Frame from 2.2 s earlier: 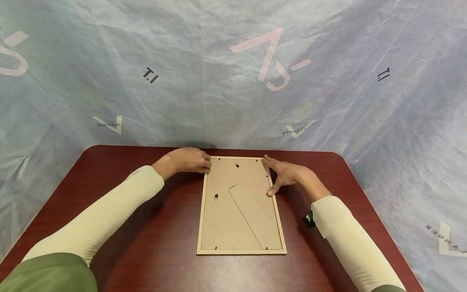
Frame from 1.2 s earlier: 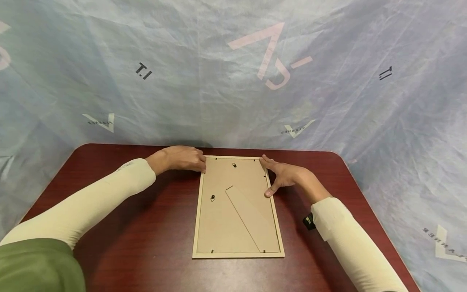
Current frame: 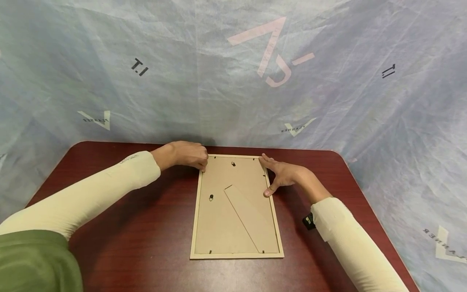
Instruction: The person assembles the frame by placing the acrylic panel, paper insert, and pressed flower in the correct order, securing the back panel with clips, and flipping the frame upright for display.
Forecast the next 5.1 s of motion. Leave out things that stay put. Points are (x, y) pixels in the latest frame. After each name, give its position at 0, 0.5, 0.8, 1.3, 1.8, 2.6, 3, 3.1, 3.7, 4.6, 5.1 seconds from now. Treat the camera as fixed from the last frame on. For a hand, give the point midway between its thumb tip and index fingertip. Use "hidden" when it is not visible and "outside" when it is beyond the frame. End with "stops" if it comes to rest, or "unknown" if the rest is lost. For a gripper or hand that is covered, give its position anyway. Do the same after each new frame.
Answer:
left hand: (202, 172) (202, 172) (202, 173) (203, 171) (204, 171) (204, 169) (204, 170) (205, 170) (204, 170) (202, 176) (202, 189)

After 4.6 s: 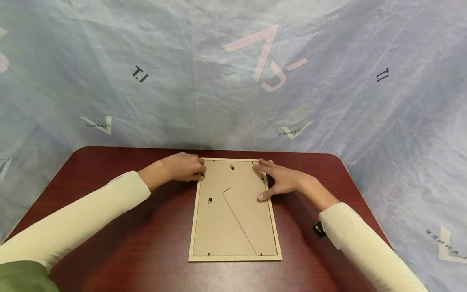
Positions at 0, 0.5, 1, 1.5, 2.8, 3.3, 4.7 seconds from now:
left hand: (201, 179) (201, 191) (199, 202) (198, 204) (203, 202) (208, 199) (210, 199)
right hand: (257, 183) (256, 190) stops

